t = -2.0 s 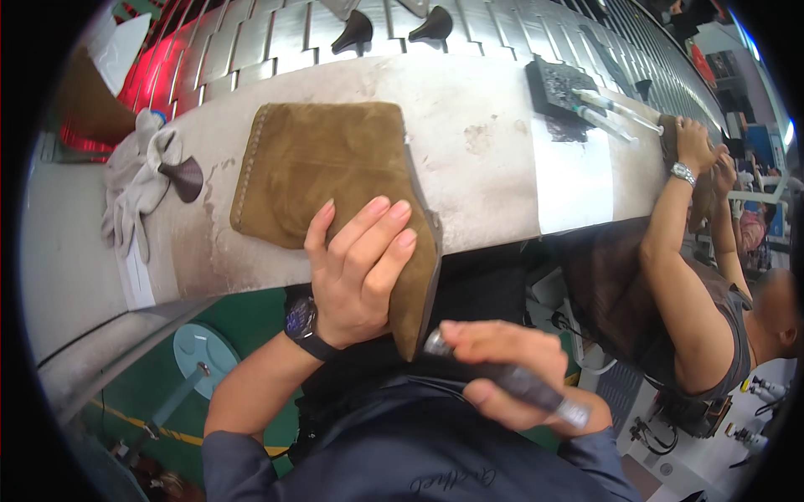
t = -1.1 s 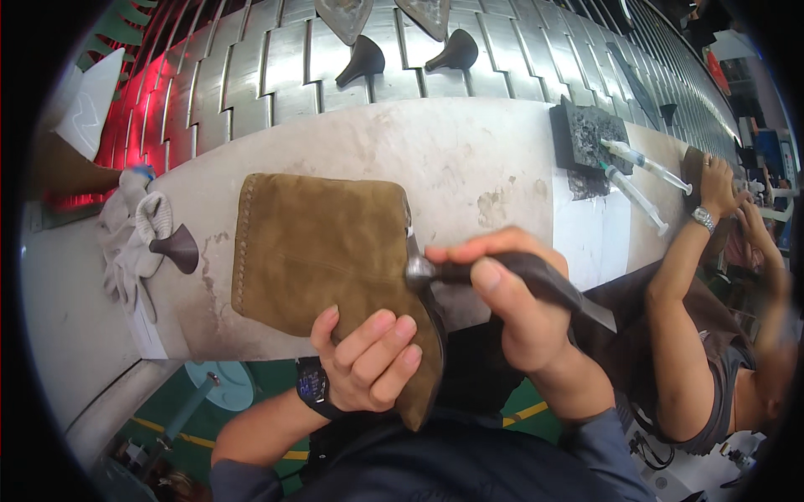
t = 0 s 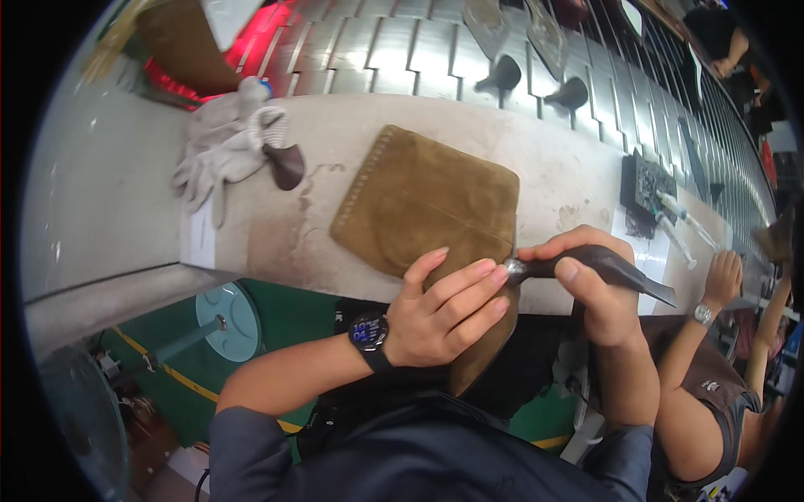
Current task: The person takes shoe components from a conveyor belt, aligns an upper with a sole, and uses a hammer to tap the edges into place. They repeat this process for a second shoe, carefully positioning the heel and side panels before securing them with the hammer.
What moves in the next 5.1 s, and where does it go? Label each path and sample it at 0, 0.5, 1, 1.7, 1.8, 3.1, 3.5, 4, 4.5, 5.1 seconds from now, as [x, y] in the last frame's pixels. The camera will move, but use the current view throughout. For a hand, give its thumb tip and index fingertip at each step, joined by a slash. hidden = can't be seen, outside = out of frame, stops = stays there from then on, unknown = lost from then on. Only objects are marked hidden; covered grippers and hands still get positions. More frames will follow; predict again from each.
brown suede boot: [440, 220] [442, 225] [456, 247] [411, 271] [413, 272] [387, 249] [384, 252] [379, 267] [371, 253] [385, 272]
cobbler's hammer: [593, 265] [573, 242] stops
dark brown heel: [285, 166] [288, 160] [580, 237] [491, 295] [482, 303] [401, 281] [399, 270] [384, 264] [371, 267] [387, 242]
left hand: [485, 303]/[498, 297] [284, 149]/[273, 138] [531, 175]/[508, 134] [378, 174]/[451, 211] [378, 172]/[453, 211] [328, 178]/[436, 220] [330, 165]/[435, 211] [330, 118]/[430, 188] [305, 167]/[423, 205] [324, 100]/[442, 169]
right hand: [556, 264]/[540, 249] [589, 255]/[590, 218] [574, 225]/[587, 196] [500, 319]/[505, 297] [491, 333]/[491, 313] [418, 322]/[398, 305] [417, 313]/[395, 280] [409, 305]/[429, 265] [388, 299]/[381, 282] [439, 305]/[462, 279]

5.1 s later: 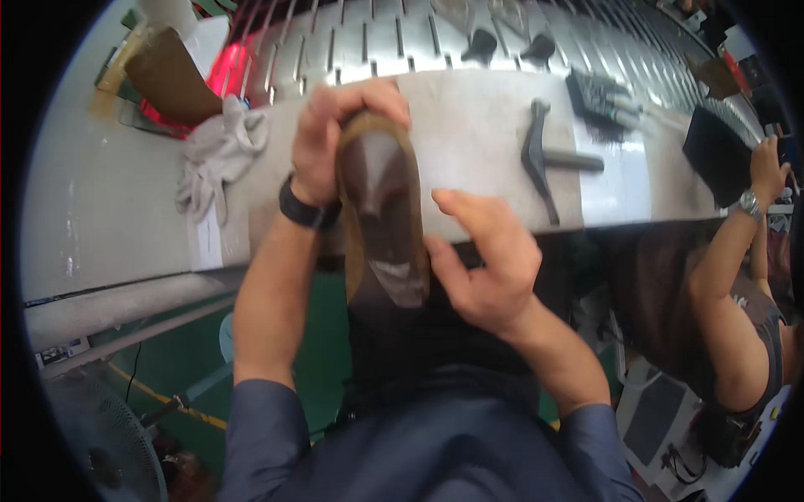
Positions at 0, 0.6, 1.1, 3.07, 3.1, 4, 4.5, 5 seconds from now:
brown suede boot: [381, 207] [446, 226] [470, 227] [348, 12] [349, 10] outside stops
dark brown heel: [376, 173] [499, 199] [541, 201] hidden hidden hidden hidden hidden
dark brown heel: [539, 49] [539, 49] [539, 49] [539, 49] [539, 49] [539, 49] [574, 72] [564, 36]
burgundy suede boot: outside outside hidden outside outside [446, 191] [367, 170] [299, 136]
left hand: [313, 72]/[404, 112] [508, 163]/[504, 150] [544, 170]/[526, 159] [333, 49]/[304, 28] [325, 54]/[296, 31] [485, 214]/[505, 177] [418, 243]/[365, 197] [338, 260]/[247, 126]
right hand: [431, 216]/[438, 174] [498, 221]/[512, 200] [528, 212]/[560, 233] outside outside [571, 203]/[522, 227] [587, 76]/[578, 68] [565, 30]/[571, 28]

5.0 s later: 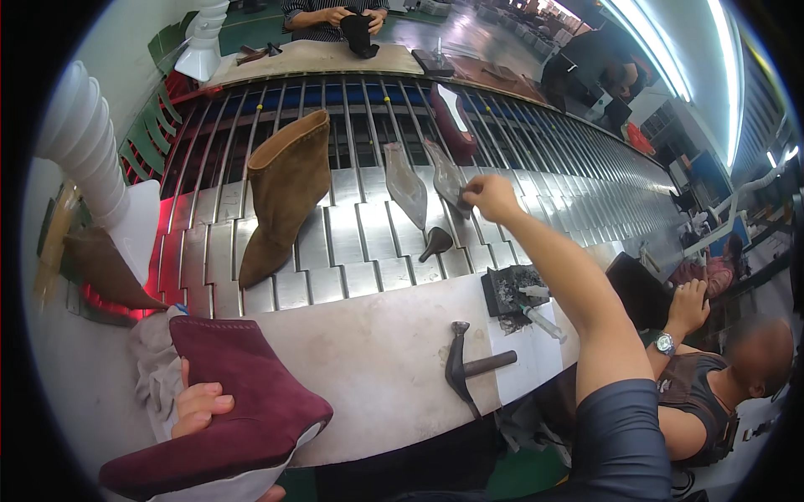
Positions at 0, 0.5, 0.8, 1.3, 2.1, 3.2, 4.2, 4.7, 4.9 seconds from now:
dark brown heel: [462, 200] [434, 383] [477, 334] stops
burgundy suede boot: [239, 404] [241, 417] [234, 420] [198, 378] [210, 386] [281, 432] [285, 391] [268, 409] [262, 444]
dark pointed sole: [446, 178] [446, 178] [446, 178] [502, 184] [407, 338] [346, 476] [362, 501] [357, 491] [385, 462]
left hand: [292, 490]/[200, 402] [312, 479]/[242, 422] [300, 484]/[230, 429] [174, 445]/[131, 371] [138, 410]/[69, 300] outside/[278, 482] outside outside outside/[180, 483]
right hand: [464, 191]/[470, 185] [443, 396]/[440, 371] [397, 331]/[414, 306] [517, 191]/[525, 187] [405, 362]/[407, 351] outside outside outside [385, 494]/[381, 480]

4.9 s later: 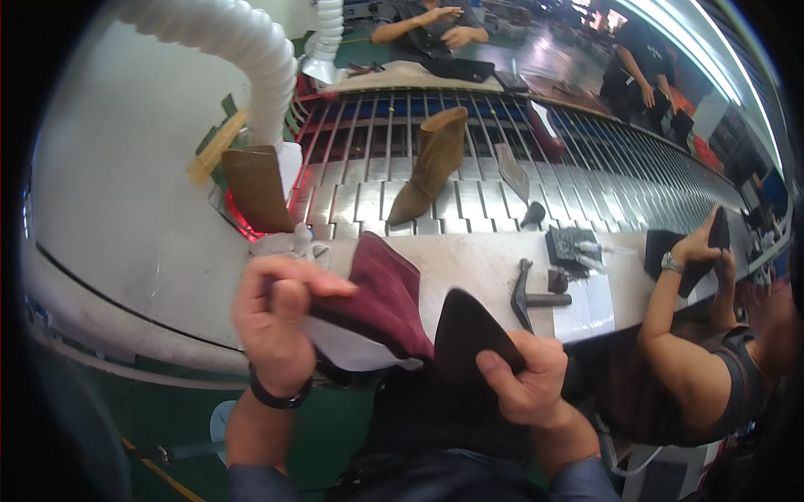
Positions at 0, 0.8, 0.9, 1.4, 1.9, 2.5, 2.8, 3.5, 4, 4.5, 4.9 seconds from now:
burgundy suede boot: [371, 311] [355, 295] [355, 295] [355, 295] [355, 295] [346, 295] [367, 269] [407, 269] [393, 282] [403, 261] [401, 264]
dark pointed sole: [471, 351] [394, 386] [396, 390] [396, 377] [418, 387] [466, 340] [493, 329] [471, 347] [441, 346] [440, 348] [434, 370]
left hand: [277, 294]/[301, 284] [364, 394]/[350, 372] [370, 391]/[364, 374] [368, 379]/[356, 352] [360, 343]/[402, 343] [266, 353]/[252, 322] [342, 280]/[341, 232] [425, 263]/[410, 191] [406, 277]/[419, 231] [390, 261]/[445, 250] [449, 343]/[452, 295]
right hand: [473, 351]/[473, 334] [434, 390]/[420, 367] [432, 393]/[419, 370] [441, 391]/[436, 372] [435, 387]/[416, 398] [489, 331]/[464, 333] [509, 325]/[480, 320] [475, 379]/[450, 363] [454, 355]/[432, 342] [457, 355]/[441, 362] [454, 376]/[436, 372]

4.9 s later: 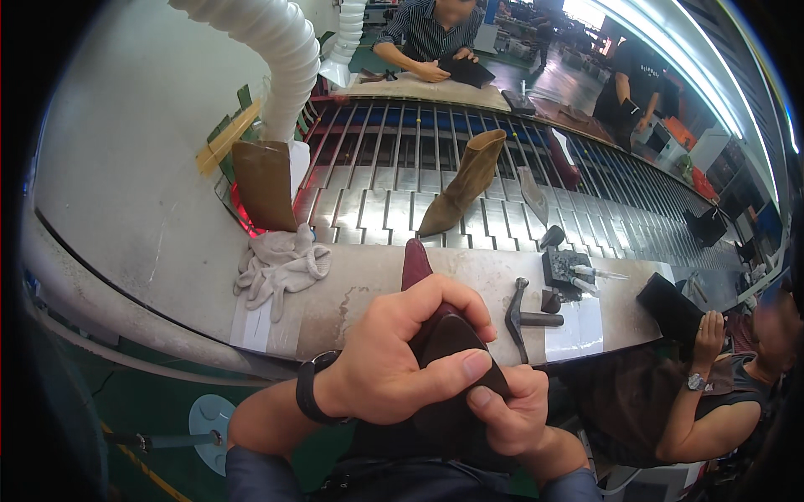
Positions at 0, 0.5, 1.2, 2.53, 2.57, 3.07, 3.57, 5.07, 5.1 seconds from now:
burgundy suede boot: [420, 279] [420, 274] [418, 272] [447, 309] [447, 310] [453, 306] [427, 287] [419, 318] [425, 310]
dark pointed sole: [452, 383] [456, 384] [441, 374] [498, 275] [498, 275] [505, 273] [463, 308] [386, 395] [391, 386]
left hand: [474, 360]/[477, 315] [463, 322]/[481, 326] [429, 275]/[461, 332] [475, 179]/[499, 184] [475, 181]/[499, 183] [483, 229]/[498, 185] [432, 280]/[445, 219] [343, 413]/[349, 376] [357, 400]/[359, 366]
right hand: [468, 389]/[450, 384] [464, 392]/[454, 392] [446, 390]/[442, 384] [512, 269]/[489, 258] [513, 269]/[489, 258] [517, 261]/[496, 249] [489, 320]/[476, 319] [414, 399]/[431, 390] [419, 389]/[435, 381]

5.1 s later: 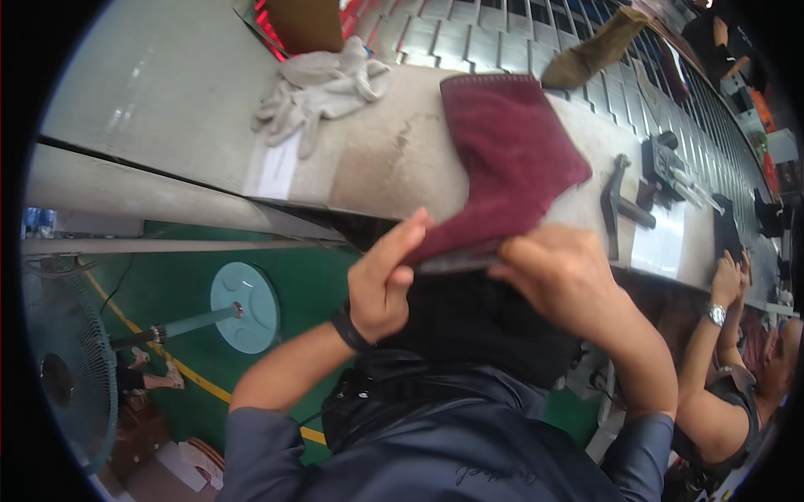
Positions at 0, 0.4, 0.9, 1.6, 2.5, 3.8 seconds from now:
burgundy suede boot: [509, 166] [514, 167] [513, 166] [510, 159] [519, 152] [531, 155]
dark pointed sole: [459, 262] [477, 255] [471, 254] [470, 248] [483, 242] [511, 235]
left hand: [406, 278]/[414, 226] [454, 264]/[447, 251] [428, 264]/[412, 234] [443, 264]/[430, 218] [464, 251]/[456, 210] [499, 247]/[481, 216]

